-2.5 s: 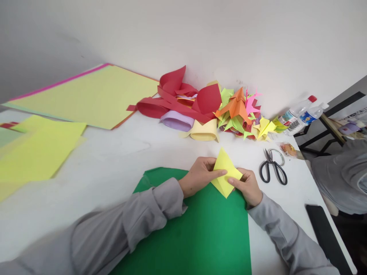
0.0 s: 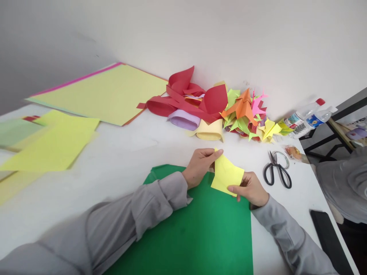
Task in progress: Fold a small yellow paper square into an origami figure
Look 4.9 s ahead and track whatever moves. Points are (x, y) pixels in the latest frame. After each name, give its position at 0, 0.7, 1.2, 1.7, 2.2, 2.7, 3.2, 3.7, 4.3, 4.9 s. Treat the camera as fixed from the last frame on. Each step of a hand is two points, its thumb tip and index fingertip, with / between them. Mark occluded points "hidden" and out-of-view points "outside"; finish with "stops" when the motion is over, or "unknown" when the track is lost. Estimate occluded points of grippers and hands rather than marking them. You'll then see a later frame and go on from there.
small folded yellow origami paper: (226, 174) (225, 175) (223, 177) (224, 176) (223, 177) (225, 174) (225, 174) (225, 174) (227, 167) (225, 163)
left hand: (225, 151)/(217, 164) (217, 142)/(218, 158) (234, 174)/(229, 173) (231, 161)/(228, 171) (222, 152)/(228, 166) (227, 156)/(224, 160) (222, 149)/(222, 157) (222, 147)/(222, 158) (231, 165)/(228, 165) (229, 160)/(228, 158)
right hand: (227, 190)/(228, 189) (227, 191)/(227, 189) (225, 192)/(226, 191) (224, 191)/(226, 190) (225, 192)/(226, 190) (225, 189)/(225, 186) (225, 189)/(224, 186) (226, 187)/(226, 184) (227, 187)/(231, 187) (231, 180)/(233, 188)

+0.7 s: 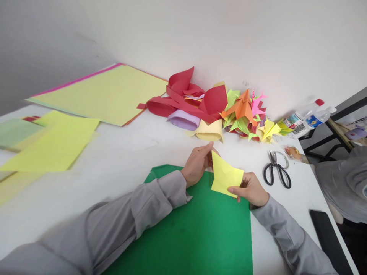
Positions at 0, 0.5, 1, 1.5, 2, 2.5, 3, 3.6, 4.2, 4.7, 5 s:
small folded yellow origami paper: (225, 175) (223, 177) (224, 176) (223, 177) (225, 174) (224, 174) (225, 174) (226, 167) (225, 163) (227, 164) (233, 159)
left hand: (217, 142)/(218, 158) (234, 174)/(229, 173) (230, 161)/(228, 171) (222, 152)/(228, 166) (227, 156)/(224, 160) (222, 149)/(222, 157) (222, 147)/(222, 158) (231, 165)/(228, 165) (229, 160)/(227, 158) (229, 158)/(227, 164) (231, 164)/(224, 167)
right hand: (227, 191)/(227, 188) (224, 192)/(226, 191) (224, 190)/(226, 190) (225, 191)/(226, 190) (225, 189)/(225, 185) (225, 189)/(224, 186) (226, 187)/(226, 184) (227, 187)/(231, 187) (231, 180)/(232, 188) (232, 176)/(235, 183) (237, 171)/(238, 176)

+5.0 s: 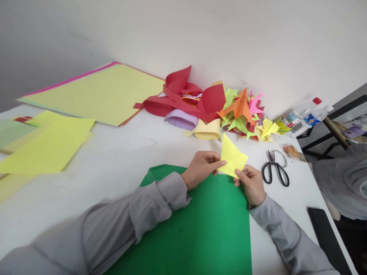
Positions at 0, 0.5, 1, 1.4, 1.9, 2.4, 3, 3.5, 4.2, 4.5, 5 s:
small folded yellow origami paper: (232, 158) (229, 162) (229, 168) (231, 167) (232, 166) (231, 165) (231, 172) (234, 173) (221, 181) stops
left hand: (230, 163)/(222, 166) (229, 162)/(229, 167) (228, 164)/(231, 164) (230, 171)/(231, 153) (229, 185)/(235, 159) (231, 173)/(233, 159) (230, 166)/(230, 174) (228, 164)/(217, 180) (211, 177)/(218, 180) (211, 177)/(216, 180) (209, 180)/(220, 175)
right hand: (235, 171)/(236, 175) (238, 177)/(234, 172) (242, 175)/(249, 161) (239, 171)/(238, 167) (240, 170)/(239, 166) (238, 179)/(239, 163) (237, 170)/(236, 169) (240, 169)/(237, 174) (232, 182)/(227, 179) (231, 184)/(229, 179) (232, 186)/(225, 176)

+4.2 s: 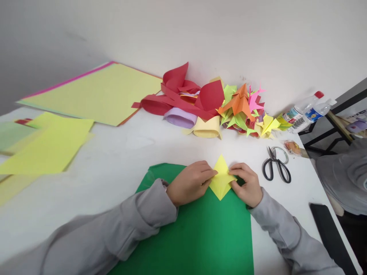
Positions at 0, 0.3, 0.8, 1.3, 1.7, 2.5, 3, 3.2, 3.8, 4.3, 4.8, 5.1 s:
small folded yellow origami paper: (221, 178) (221, 178) (221, 178) (220, 178) (221, 179) (222, 179) (222, 179) (221, 179) (222, 179) (222, 175) (225, 166) (224, 170)
left hand: (211, 175)/(218, 177) (211, 175)/(216, 177) (210, 178)/(220, 173) (209, 180)/(218, 174) (210, 179)/(218, 177) (212, 184)/(218, 182) (214, 183)/(212, 186) (214, 185)/(215, 185) (212, 181)/(209, 185) (214, 175)/(216, 180) (215, 167)/(218, 170) (214, 166)/(215, 170)
right hand: (233, 179)/(228, 176) (231, 181)/(230, 176) (232, 183)/(225, 173) (231, 182)/(224, 178) (232, 183)/(224, 173) (234, 184)/(225, 170) (231, 185)/(222, 177) (231, 186)/(222, 175) (232, 182)/(227, 176) (233, 179)/(230, 169) (229, 175)/(236, 160) (233, 177)/(234, 174)

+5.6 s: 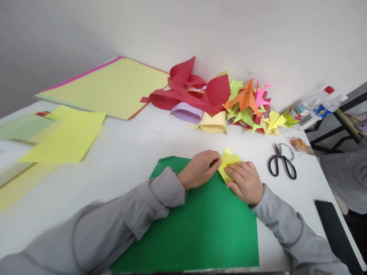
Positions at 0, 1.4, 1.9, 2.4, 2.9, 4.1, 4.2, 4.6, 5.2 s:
small folded yellow origami paper: (228, 165) (227, 164) (226, 165) (226, 165) (227, 165) (233, 161) stops
left hand: (220, 161)/(220, 166) (220, 160)/(221, 163) (220, 158)/(222, 160) (216, 164)/(219, 160) (216, 162)/(218, 159) (221, 170)/(229, 160) (223, 170)/(229, 159) stops
right hand: (226, 182)/(224, 170) (221, 182)/(219, 172) (223, 180)/(219, 173) (221, 183)/(220, 168) (220, 183)/(218, 169) (225, 176)/(224, 163) (225, 176)/(224, 162) (228, 173)/(229, 155) (226, 174)/(227, 159)

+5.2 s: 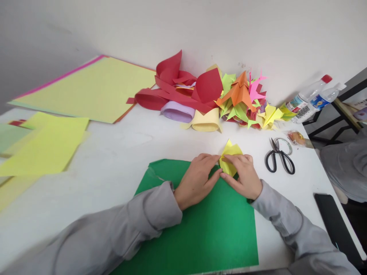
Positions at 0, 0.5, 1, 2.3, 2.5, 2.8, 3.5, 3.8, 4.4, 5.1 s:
left hand: (220, 169)/(225, 160) (216, 161)/(221, 164) (214, 164)/(223, 158) (222, 174)/(225, 165) (221, 174)/(225, 164) (221, 174)/(225, 163) (222, 175)/(225, 161) (222, 175)/(226, 163) stops
right hand: (221, 174)/(222, 158) (220, 181)/(221, 164) (220, 178)/(222, 160) (231, 171)/(232, 157) (236, 165)/(234, 156) (232, 164)/(228, 160) (232, 166)/(227, 164) (233, 165)/(227, 160) (233, 164)/(227, 159) (232, 155)/(226, 155)

